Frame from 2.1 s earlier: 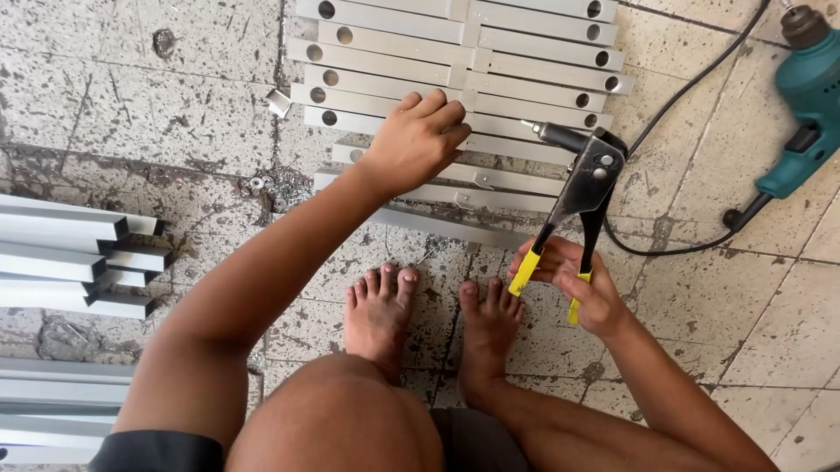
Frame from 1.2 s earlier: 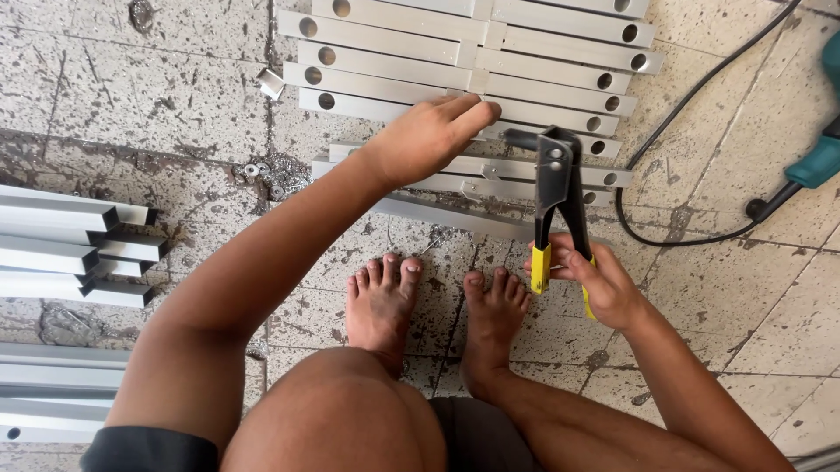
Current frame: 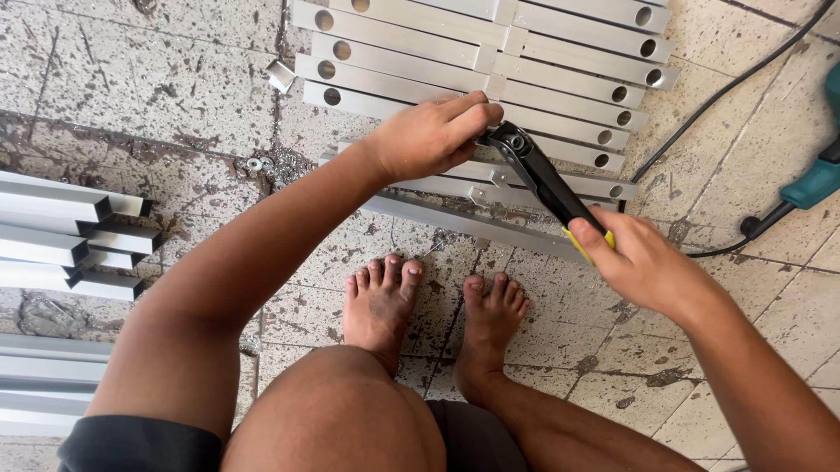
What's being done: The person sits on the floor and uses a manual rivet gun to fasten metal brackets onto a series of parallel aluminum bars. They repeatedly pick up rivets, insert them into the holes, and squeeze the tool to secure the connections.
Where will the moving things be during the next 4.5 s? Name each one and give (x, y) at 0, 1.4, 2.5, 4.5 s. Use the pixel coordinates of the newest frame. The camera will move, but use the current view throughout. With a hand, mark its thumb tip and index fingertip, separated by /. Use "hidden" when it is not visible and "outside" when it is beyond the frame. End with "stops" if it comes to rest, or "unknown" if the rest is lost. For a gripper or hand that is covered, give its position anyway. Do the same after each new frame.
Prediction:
black rivet gun with yellow handles: (545, 184) (555, 184) (560, 196) (498, 284)
aluminum bar with bracket: (466, 128) (470, 128) (466, 131) (464, 153)
left hand: (470, 135)/(494, 115) (533, 195)/(540, 162) (524, 202)/(535, 172) (526, 305)/(489, 270)
right hand: (575, 219)/(594, 202) (558, 227)/(581, 236) (571, 259)/(588, 227) unknown

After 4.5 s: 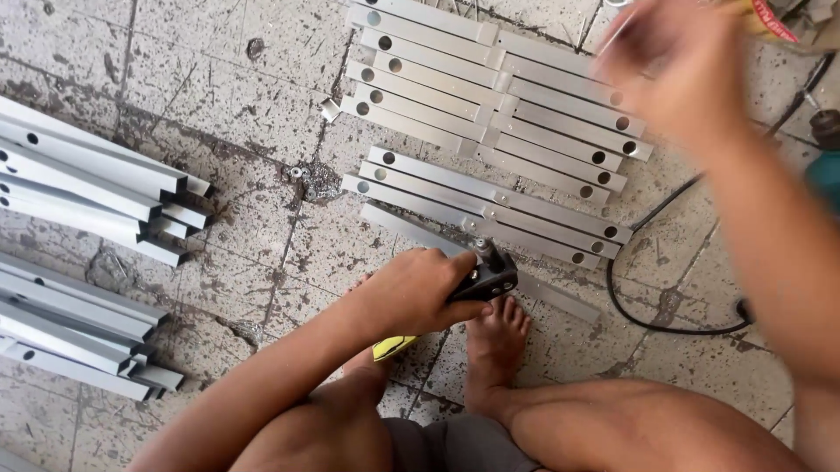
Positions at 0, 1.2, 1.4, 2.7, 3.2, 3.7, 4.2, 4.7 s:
black rivet gun with yellow handles: (466, 288) (535, 197) (570, 210) (528, 198) stops
aluminum bar with bracket: (472, 149) (472, 149) (472, 149) (468, 145) (459, 137) (469, 169) (478, 170) (475, 167)
silver blind rivet: hidden (463, 108) (511, 132) hidden hidden hidden hidden hidden
left hand: (487, 310)/(461, 277) (528, 188)/(527, 192) (511, 189)/(512, 175) (476, 160)/(469, 155) (480, 192)/(496, 128) (508, 199)/(517, 169) (499, 203)/(512, 171) (499, 199)/(500, 172)

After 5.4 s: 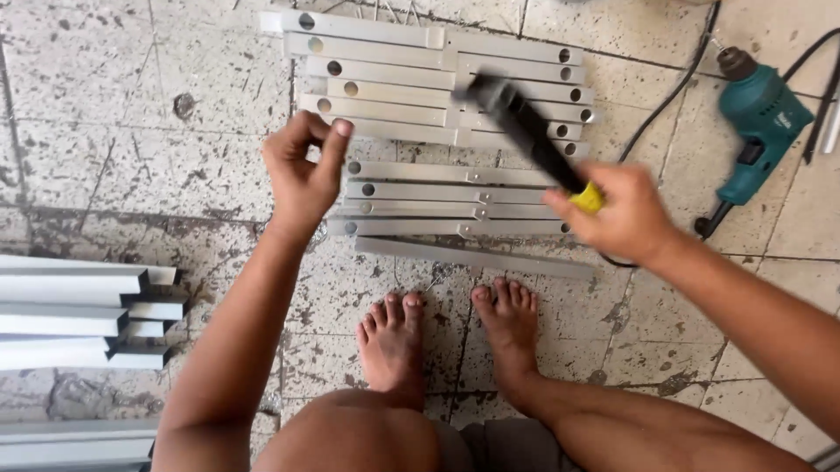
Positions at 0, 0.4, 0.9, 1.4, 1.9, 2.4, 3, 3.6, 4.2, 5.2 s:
black rivet gun with yellow handles: (532, 138) (611, 31) (476, 245) (463, 292) (487, 277) (527, 233) (618, 171) (595, 206) (579, 228) (597, 184)
silver blind rivet: hidden hidden hidden hidden (531, 237) (492, 198) (528, 111) (549, 153) (527, 190) (544, 108)
left hand: (344, 126)/(334, 162) (418, 167)/(412, 109) (519, 273)/(495, 260) (489, 314)/(452, 302) (501, 295)/(470, 277) (565, 251)/(503, 243) (717, 199)/(638, 195) (657, 238)/(565, 224) (641, 274)/(572, 236) (488, 149)/(463, 123)
right hand: (550, 201)/(558, 199) (607, 51)/(639, 22) (557, 70)/(551, 74) outside (540, 235)/(533, 227) (528, 328)/(499, 270) (503, 277)/(484, 246) (474, 267)/(459, 234) (461, 280)/(444, 241) (577, 246)/(559, 229)

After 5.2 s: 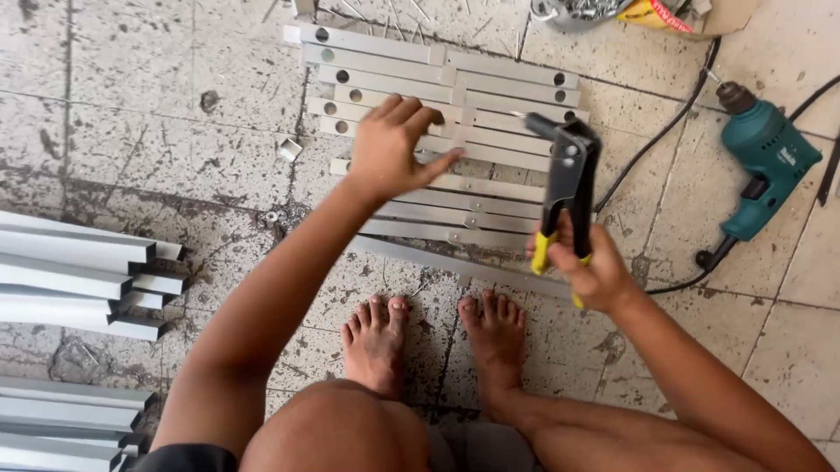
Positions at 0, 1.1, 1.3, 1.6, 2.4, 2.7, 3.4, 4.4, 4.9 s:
black rivet gun with yellow handles: (567, 190) (508, 189) (509, 188) (505, 177) (519, 182) (514, 188) (510, 184) (511, 183) (575, 110)
aluminum bar with bracket: (457, 148) (448, 152) (446, 151) (446, 152) (431, 142) (433, 145) (428, 140) (431, 145) (478, 153)
silver blind rivet: (517, 114) (445, 148) (449, 147) hidden hidden hidden hidden hidden hidden
left hand: (464, 151)/(442, 125) (448, 160)/(445, 148) (449, 160)/(445, 147) (452, 161)/(448, 146) (488, 183)/(493, 165) (492, 189)/(496, 166) (486, 185)/(493, 162) (492, 187)/(498, 166) (527, 73)/(520, 71)
right hand: (543, 249)/(530, 234) (520, 221)/(527, 254) (524, 217)/(530, 253) (516, 203)/(530, 233) (547, 224)/(564, 233) (516, 240)/(541, 230) (536, 218)/(552, 221) (529, 224)/(551, 222) (604, 177)/(612, 144)

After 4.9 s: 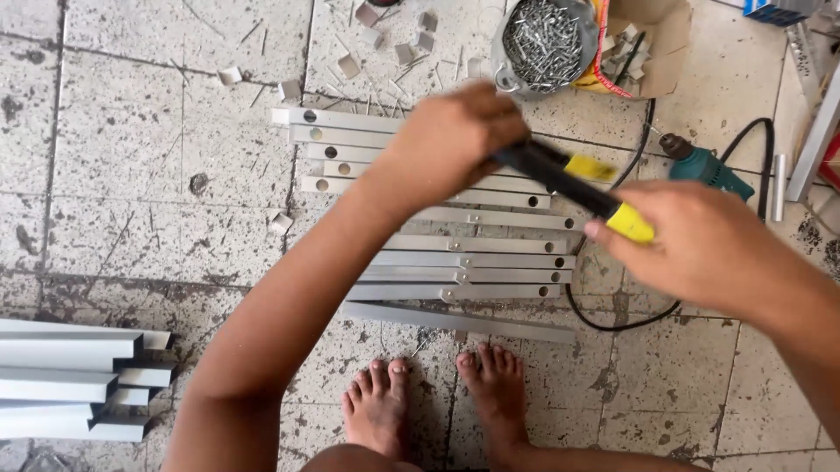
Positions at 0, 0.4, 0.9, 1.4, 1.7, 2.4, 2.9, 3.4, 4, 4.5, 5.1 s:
black rivet gun with yellow handles: (564, 181) (467, 178) (461, 293) (470, 330) (483, 340) (488, 264) (576, 214) (612, 176) (586, 56) (545, 87) (559, 135)
silver blind rivet: hidden hidden hidden hidden (498, 310) (439, 221) (498, 123) (617, 49) outside (467, 28) (480, 67)
left hand: (520, 153)/(515, 153) (472, 172)/(460, 154) (493, 314)/(456, 301) (498, 350)/(464, 324) (503, 358)/(469, 337) (509, 287)/(471, 265) (573, 250)/(569, 226) (678, 195)/(623, 159) (670, 33)/outside (584, 63)/outside (503, 116)/(425, 56)
right hand: (597, 236)/(597, 204) (533, 184)/(510, 180) (526, 24)/(527, 27) (513, 36)/(515, 38) (492, 296)/(488, 293) (469, 347)/(475, 317) (491, 325)/(489, 317) (478, 283)/(472, 266) (490, 224)/(487, 205) (490, 198)/(479, 166) (540, 220)/(517, 190)

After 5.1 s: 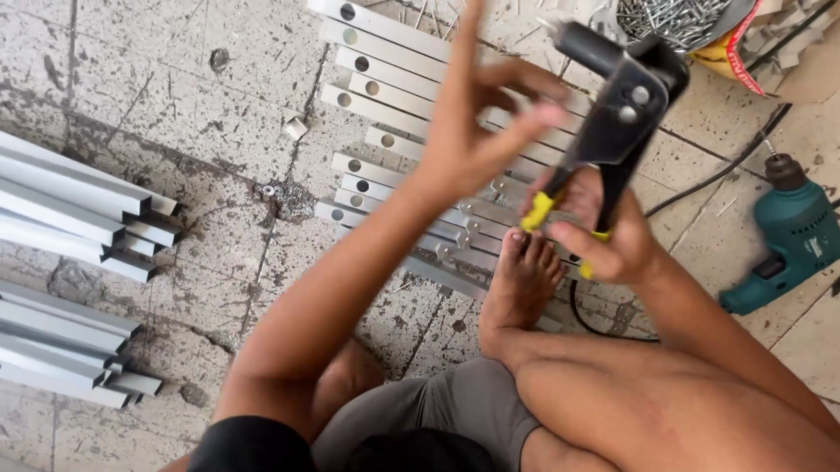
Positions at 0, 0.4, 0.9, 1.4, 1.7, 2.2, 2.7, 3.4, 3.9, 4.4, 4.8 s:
black rivet gun with yellow handles: (610, 144) (604, 218) (560, 219) (514, 200) (517, 194) (522, 182) (521, 193) (519, 195) (515, 185) (536, 193) (534, 199)
aluminum bar with bracket: (420, 127) (455, 144) (458, 147) (456, 146) (452, 146) (445, 143) stops
silver blind rivet: (546, 24) (561, 149) (504, 152) hidden hidden hidden hidden hidden hidden hidden hidden
left hand: (546, 105)/outside (452, 152)/(458, 135) (457, 154)/(447, 157) (450, 143)/(451, 136) (450, 140)/(452, 138) (490, 180)/(464, 167) (470, 147)/(522, 164) (464, 157)/(527, 173) (472, 152)/(533, 170) (480, 149)/(533, 172) (470, 146)/(525, 178)
right hand: (546, 235)/(536, 192) (573, 284)/(561, 259) (548, 275)/(539, 263) (536, 231)/(525, 253) (534, 221)/(548, 222) (527, 224)/(559, 217) (545, 237)/(569, 235) (558, 225)/(571, 219) (545, 266)/(567, 248) (534, 265)/(565, 256) (570, 269)/(588, 262)

